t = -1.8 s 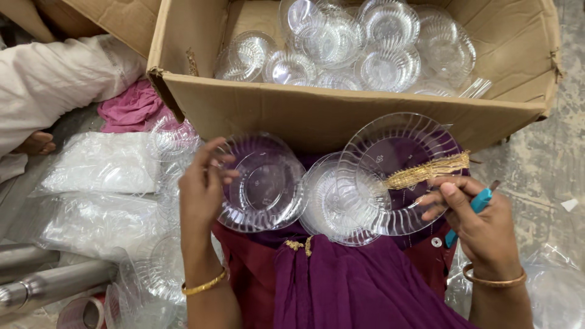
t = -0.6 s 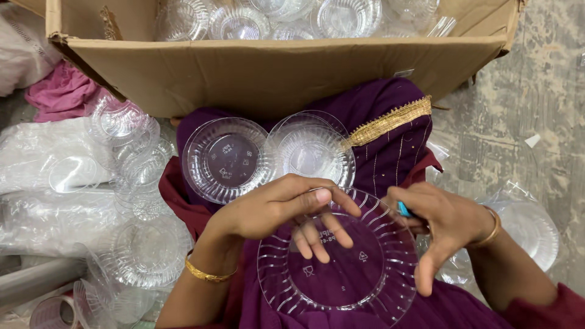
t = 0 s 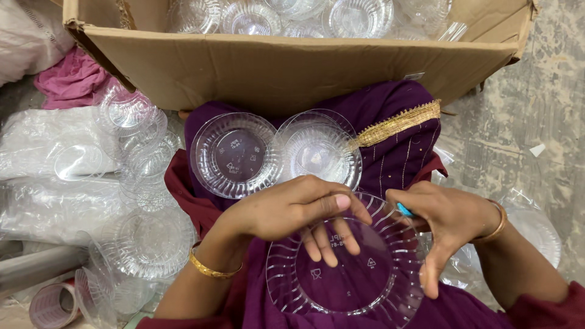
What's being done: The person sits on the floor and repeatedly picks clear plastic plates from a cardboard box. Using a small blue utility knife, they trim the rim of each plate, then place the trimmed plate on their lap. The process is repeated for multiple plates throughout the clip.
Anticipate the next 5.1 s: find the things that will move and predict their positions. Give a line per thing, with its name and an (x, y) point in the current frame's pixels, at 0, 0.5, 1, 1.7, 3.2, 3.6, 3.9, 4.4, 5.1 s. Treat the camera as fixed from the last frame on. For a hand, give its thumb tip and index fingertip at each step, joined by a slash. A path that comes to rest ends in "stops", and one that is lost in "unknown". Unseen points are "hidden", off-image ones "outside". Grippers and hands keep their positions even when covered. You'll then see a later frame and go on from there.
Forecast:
clear plastic plate: (346, 262) (339, 270) (334, 274) (355, 149) (362, 140) (356, 137) (355, 124) (363, 127) (352, 118)
small blue utility knife: (404, 210) (402, 222) (411, 250) (422, 179) (428, 158) (419, 162) (415, 162) (425, 156) (410, 155)
left hand: (345, 196)/(363, 219) (337, 204)/(357, 225) (327, 208)/(349, 228) (297, 124)/(331, 97) (348, 169)/(354, 137) (344, 166)/(349, 133) (348, 161)/(348, 124) (354, 158)/(354, 126) (350, 149)/(348, 115)
right hand: (443, 296)/(381, 200) (436, 298)/(395, 224) (423, 305)/(405, 248) (408, 160)/(402, 151) (404, 205)/(420, 164) (402, 192)/(412, 169) (400, 193)/(401, 164) (396, 198)/(416, 159) (375, 188)/(398, 155)

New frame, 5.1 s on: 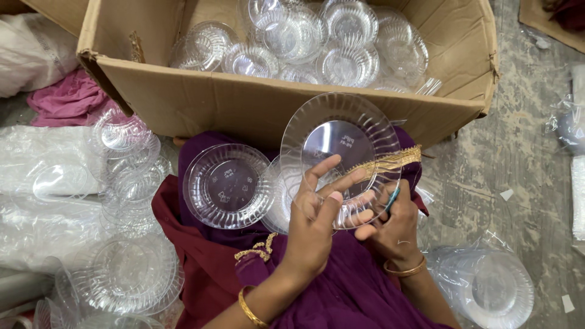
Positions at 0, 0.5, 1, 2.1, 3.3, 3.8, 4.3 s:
clear plastic plate: (340, 161) (333, 156) (339, 150) (332, 145) (329, 143) (324, 143) (323, 147)
small blue utility knife: (393, 198) (379, 198) (387, 190) (375, 186) (372, 179) (376, 179) (382, 175)
left hand: (337, 191)/(336, 158) (338, 181)/(326, 151) (332, 174)/(333, 150) (333, 168)/(335, 146) (327, 162)/(336, 144) (327, 173)/(323, 145) (319, 173)/(324, 150)
right hand: (360, 230)/(382, 197) (361, 210)/(370, 190) (359, 210)/(377, 185) (359, 194)/(368, 180) (350, 190)/(366, 170) (347, 202)/(362, 162) (348, 206)/(374, 167)

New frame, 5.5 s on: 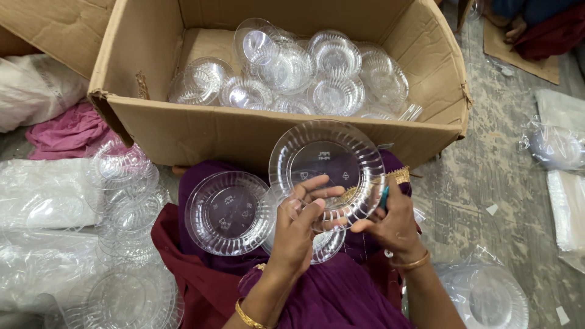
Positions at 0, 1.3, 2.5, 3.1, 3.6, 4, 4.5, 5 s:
clear plastic plate: (326, 175) (323, 174) (313, 167) (312, 168) (326, 172) (337, 181) (348, 257) (343, 224)
small blue utility knife: (384, 196) (375, 206) (365, 204) (355, 224) (383, 207) (396, 208) (401, 233) (397, 220)
left hand: (319, 199)/(324, 179) (319, 198)/(323, 177) (316, 190)/(315, 170) (312, 192)/(322, 176) (320, 195)/(331, 179) (328, 205)/(341, 191) (315, 261)/(337, 267) (221, 196)/(200, 177)
right hand: (351, 229)/(367, 191) (346, 226)/(362, 192) (350, 206)/(352, 196) (357, 200)/(348, 208) (380, 191)/(376, 186) (391, 188)/(382, 177) (396, 228)/(376, 217) (375, 212)/(374, 208)

